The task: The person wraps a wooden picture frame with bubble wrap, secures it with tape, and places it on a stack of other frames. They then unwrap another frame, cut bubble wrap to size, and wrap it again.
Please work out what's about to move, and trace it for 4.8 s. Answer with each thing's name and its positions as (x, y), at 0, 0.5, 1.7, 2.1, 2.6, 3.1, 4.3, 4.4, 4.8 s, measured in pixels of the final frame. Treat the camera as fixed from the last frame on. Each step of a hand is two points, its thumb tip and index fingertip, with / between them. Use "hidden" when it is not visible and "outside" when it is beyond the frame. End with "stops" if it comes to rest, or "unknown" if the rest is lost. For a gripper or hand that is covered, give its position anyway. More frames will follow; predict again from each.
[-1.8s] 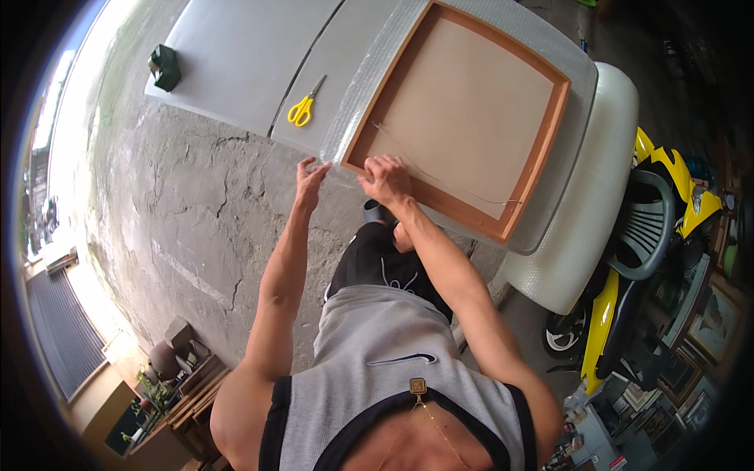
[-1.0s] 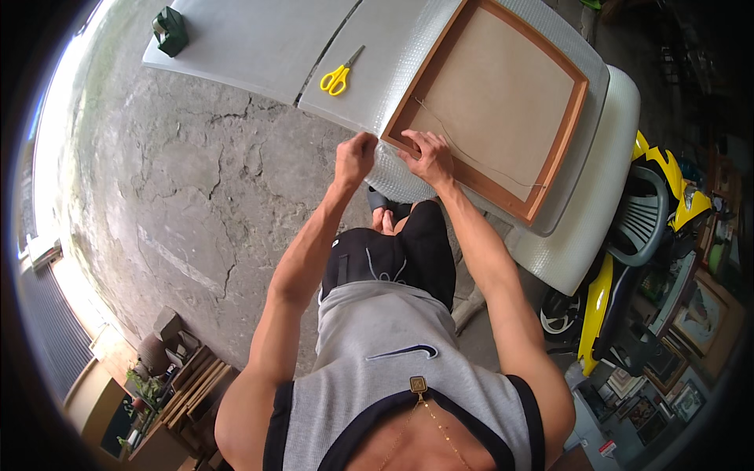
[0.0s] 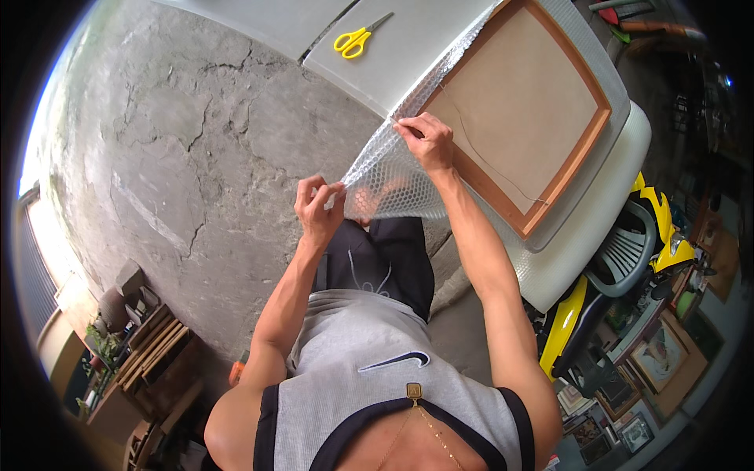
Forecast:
bubble wrap sheet: (389, 165) (395, 182) (412, 161) (436, 116) (445, 97) (461, 100) (452, 97) (444, 89) (509, 21)
left hand: (339, 192)/(338, 186) (344, 196)/(339, 198) (394, 173)/(388, 187) (410, 120)/(410, 132) (414, 107)/(413, 124) (453, 55)/(447, 76) (456, 73)/(452, 71) (462, 76)/(457, 73) (470, 78)/(468, 73)
right hand: (399, 126)/(404, 124) (401, 128)/(406, 124) (406, 134)/(408, 126) (403, 141)/(409, 130) (453, 61)/(447, 58) (455, 75)/(454, 73) (459, 53)/(469, 56) (433, 11)/(443, 11) outside

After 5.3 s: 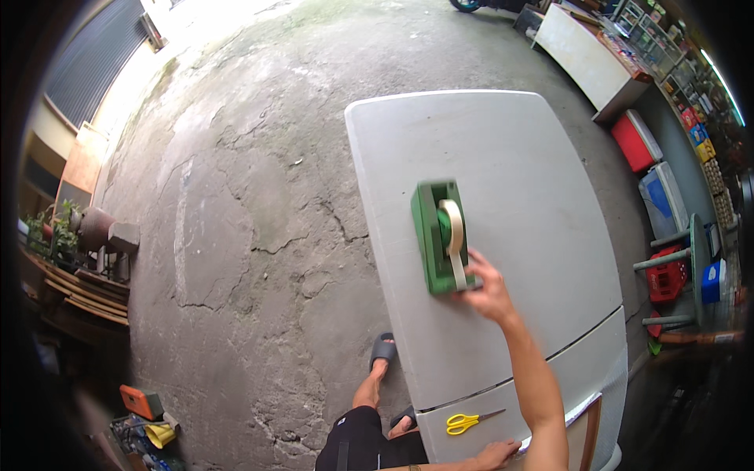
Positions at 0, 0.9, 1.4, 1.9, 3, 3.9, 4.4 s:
bubble wrap sheet: (575, 413) outside stops
green tape dispenser: (442, 235) (472, 336) (466, 361) stops
piece of masking tape: hidden hidden (519, 451) (507, 464) (508, 450) (509, 454) (509, 456)
piece of masking tape: hidden hidden hidden hidden hidden (478, 354) (498, 400)
left hand: (510, 444)/(514, 439) (515, 448)/(518, 435) (508, 448)/(505, 444) (507, 447)/(504, 444) (504, 443)/(496, 441) (495, 462)/(487, 458) (466, 468)/(463, 466)
right hand: (456, 294)/(457, 279) (471, 363)/(470, 359) (515, 456)/(515, 447) (510, 455)/(536, 432) (506, 452)/(512, 444) (485, 351)/(479, 349) (503, 414)/(506, 407)

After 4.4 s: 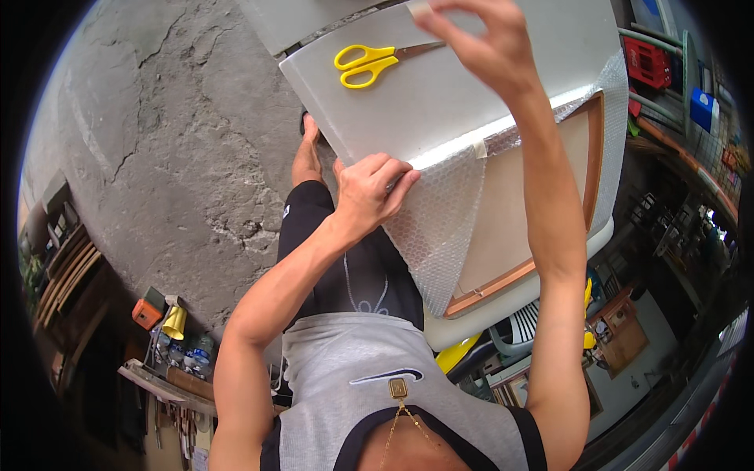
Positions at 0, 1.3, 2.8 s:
bubble wrap sheet: (438, 218) (436, 225) (478, 287)
piece of masking tape: (418, 11) (414, 171) hidden
left hand: (412, 175)/(406, 172) (417, 181)/(405, 165) (452, 308)/(458, 303)
right hand: (436, 32)/(439, 21) (332, 1)/outside (453, 295)/(446, 302)

